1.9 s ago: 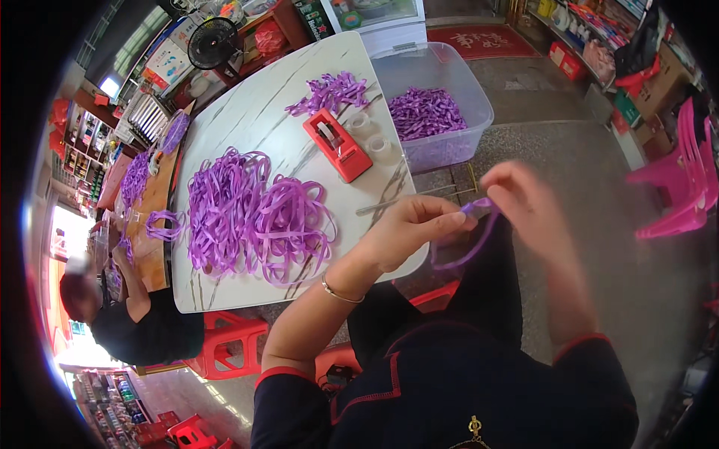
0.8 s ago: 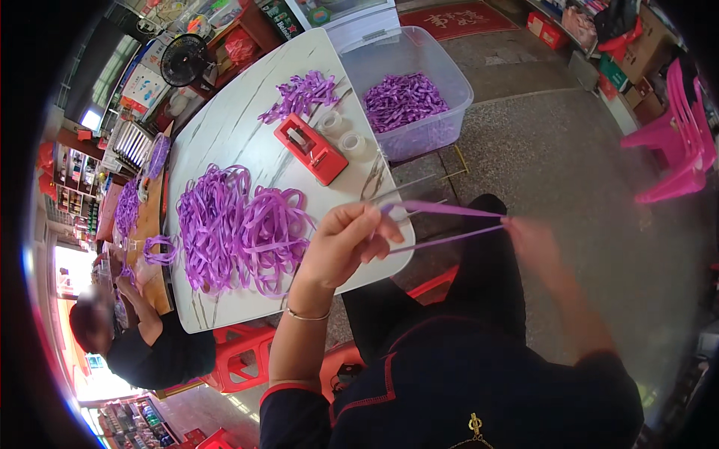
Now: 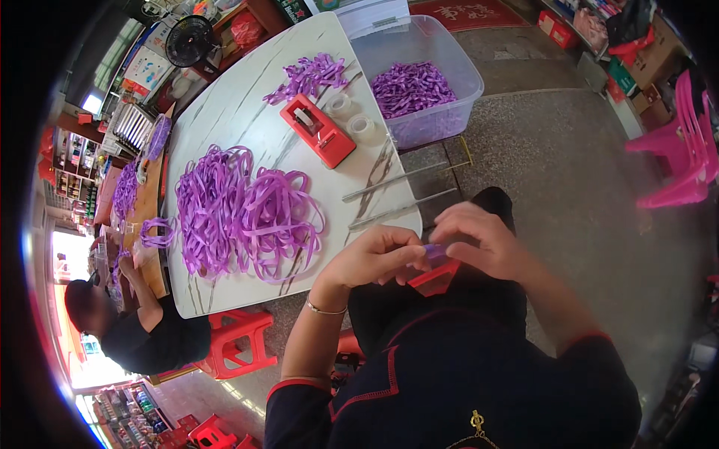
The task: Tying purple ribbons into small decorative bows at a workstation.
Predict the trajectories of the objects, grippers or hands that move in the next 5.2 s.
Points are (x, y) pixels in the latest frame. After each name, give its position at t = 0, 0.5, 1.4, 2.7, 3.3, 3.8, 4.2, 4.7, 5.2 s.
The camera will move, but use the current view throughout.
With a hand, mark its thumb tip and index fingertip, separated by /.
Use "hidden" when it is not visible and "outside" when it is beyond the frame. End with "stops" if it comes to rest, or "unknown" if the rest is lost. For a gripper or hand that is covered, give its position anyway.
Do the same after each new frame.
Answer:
purple ribbon: (434, 251) (434, 248) (438, 170) (454, 256) (454, 253) (475, 224) (409, 127) (440, 192) (449, 220)
left hand: (421, 249)/(419, 268) (423, 267)/(417, 272) (418, 161)/(414, 157) (422, 163)/(413, 160) (424, 163)/(414, 160) (426, 167)/(420, 165) (418, 165)/(413, 165) (424, 171)/(420, 169) (425, 172)/(420, 171)
right hand: (448, 254)/(440, 237) (441, 262)/(446, 277) (451, 175)/(443, 188) (477, 343)/(471, 341) (475, 339)/(468, 335) (513, 306)/(499, 280) (380, 49)/(368, 63) (433, 176)/(428, 184) (478, 273)/(464, 273)

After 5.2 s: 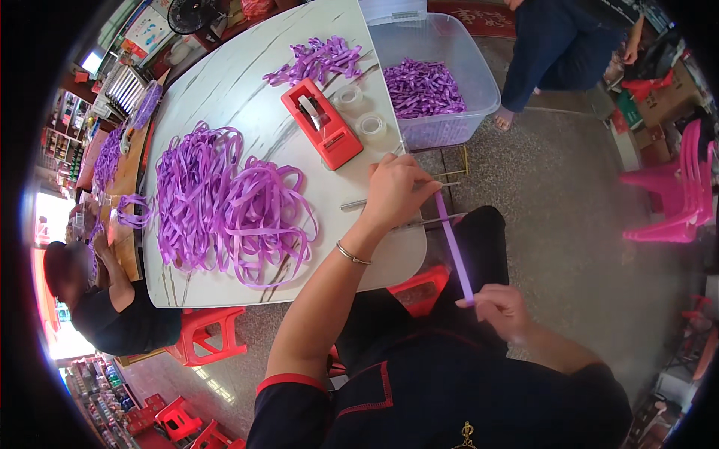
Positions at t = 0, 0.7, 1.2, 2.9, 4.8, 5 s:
purple ribbon: (453, 245) (441, 204) stops
left hand: (433, 188)/(427, 185) (432, 182)/(429, 178) (430, 184)/(425, 179) (432, 250)/(452, 223) (424, 254)/(447, 223) (424, 254)/(446, 223)
right hand: (477, 304)/(463, 302) (436, 171)/(429, 183) (440, 223)/(440, 222) (316, 124)/(325, 127) (454, 194)/(469, 189) (452, 194)/(443, 198)

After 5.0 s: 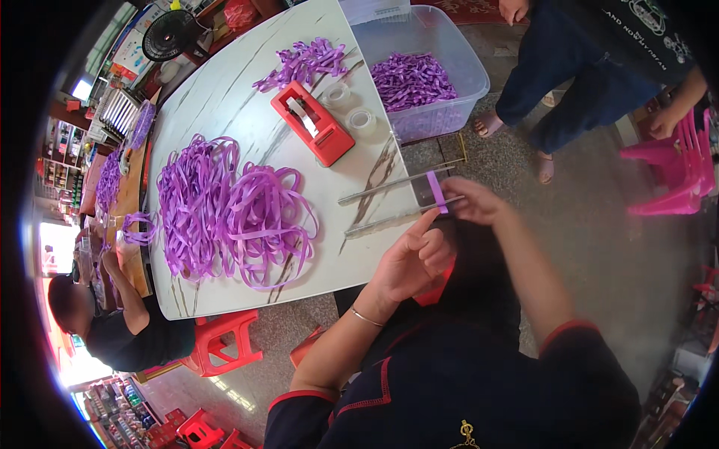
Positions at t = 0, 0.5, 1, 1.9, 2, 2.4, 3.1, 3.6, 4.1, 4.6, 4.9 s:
purple ribbon: (437, 192) (435, 194) (437, 193) (434, 193) (435, 192) (436, 193) (437, 192) (436, 195) (436, 193) (486, 188) (440, 221)
left hand: (424, 240)/(444, 208) (422, 241)/(443, 208) (424, 241)/(446, 209) (423, 242)/(445, 208) (423, 241)/(445, 208) (423, 240)/(445, 208) (425, 240)/(446, 207) (423, 243)/(443, 210) (430, 240)/(451, 216) (447, 227)/(446, 182) (430, 228)/(440, 209)
right hand: (449, 180)/(441, 185) (434, 192)/(421, 193) (452, 170)/(440, 187) (437, 187)/(437, 192) (437, 189)/(436, 193) (427, 192)/(417, 197) (433, 188)/(450, 188) (434, 186)/(431, 192) (437, 180)/(423, 185) (481, 182)/(468, 192) (446, 216)/(436, 233)

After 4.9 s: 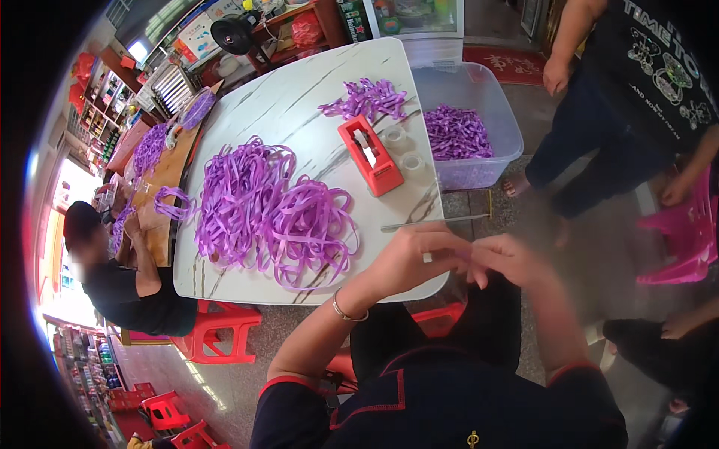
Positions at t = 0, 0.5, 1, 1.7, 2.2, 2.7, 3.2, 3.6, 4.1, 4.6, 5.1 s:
purple ribbon: hidden hidden hidden (259, 141) (393, 228) (453, 252) (512, 253) (480, 282) (487, 267) (494, 283) (501, 277)
left hand: (458, 261)/(469, 247) (362, 128)/(365, 119) (314, 194)/(316, 182) (251, 127)/(261, 120) (355, 201)/(381, 215) (377, 247)/(406, 247) (457, 275)/(475, 301) (474, 258)/(501, 247) (472, 275)/(491, 269) (483, 284)/(487, 265) (497, 276)/(505, 284)
right hand: (473, 253)/(462, 267) (422, 243)/(420, 253) (403, 278)/(405, 276) (403, 274)/(407, 272) (426, 221)/(408, 182) (499, 250)/(490, 265) (576, 217)/(565, 214) (512, 278)/(521, 263) (499, 276)/(500, 266) (508, 281)/(508, 270) (528, 268)/(525, 262)

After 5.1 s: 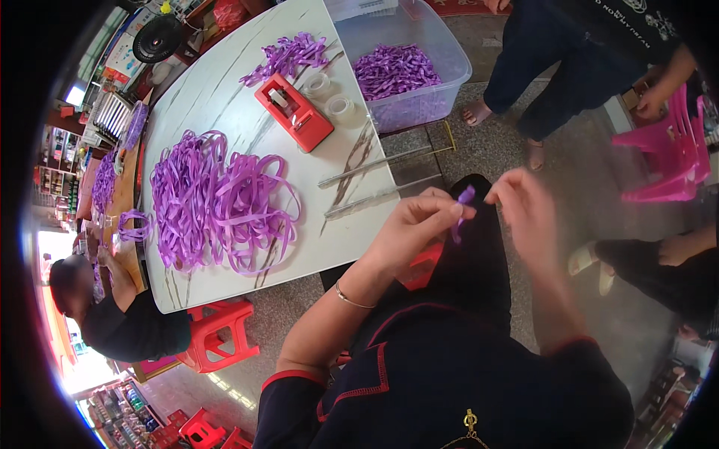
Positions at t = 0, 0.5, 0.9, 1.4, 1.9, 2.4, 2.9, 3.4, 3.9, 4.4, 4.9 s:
purple ribbon: (462, 211) (452, 200) (461, 218) (476, 225) (474, 230) (423, 259) (438, 248) (464, 176) (414, 165) (414, 168) (440, 237)
left hand: (457, 211)/(470, 218) (432, 176)/(448, 191) (378, 204)/(388, 225) (383, 248)/(383, 263) (392, 262)/(384, 273) (414, 267)/(413, 264) (428, 249)/(425, 265) (384, 155)/(381, 150) (389, 145)/(388, 139) (410, 150)/(400, 146) (406, 148)/(397, 144)
right hand: (493, 195)/(489, 189) (465, 257)/(462, 254) (520, 229)/(521, 223) (534, 207)/(545, 178) (526, 214)/(539, 190) (436, 249)/(427, 256) (445, 259)/(449, 259) (462, 155)/(457, 160) (419, 168)/(415, 173) (420, 185)/(416, 191) (460, 328)/(457, 323)

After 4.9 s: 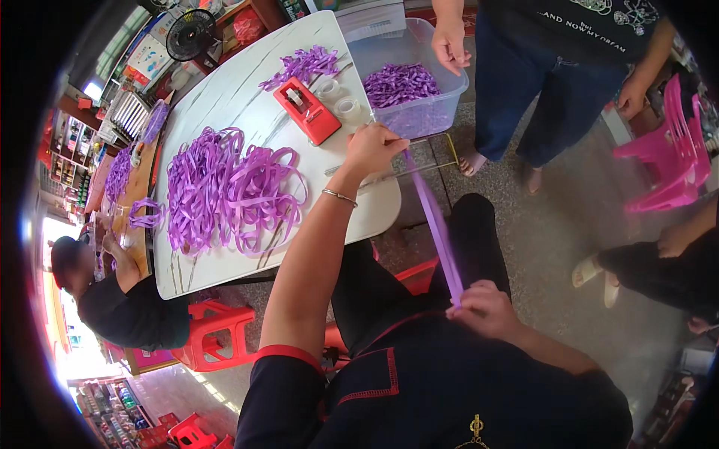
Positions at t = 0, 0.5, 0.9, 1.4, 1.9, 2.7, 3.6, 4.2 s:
purple ribbon: (435, 224) (436, 233) (430, 229) (451, 220) (397, 103) (421, 189) (424, 198) (425, 186)
right hand: (455, 314)/(453, 310) (463, 321)/(456, 320) (454, 326)/(445, 320) (489, 312)/(476, 296) (380, 35)/(368, 43) (435, 231)/(429, 237) (441, 266)/(431, 259) (446, 221)/(433, 216)

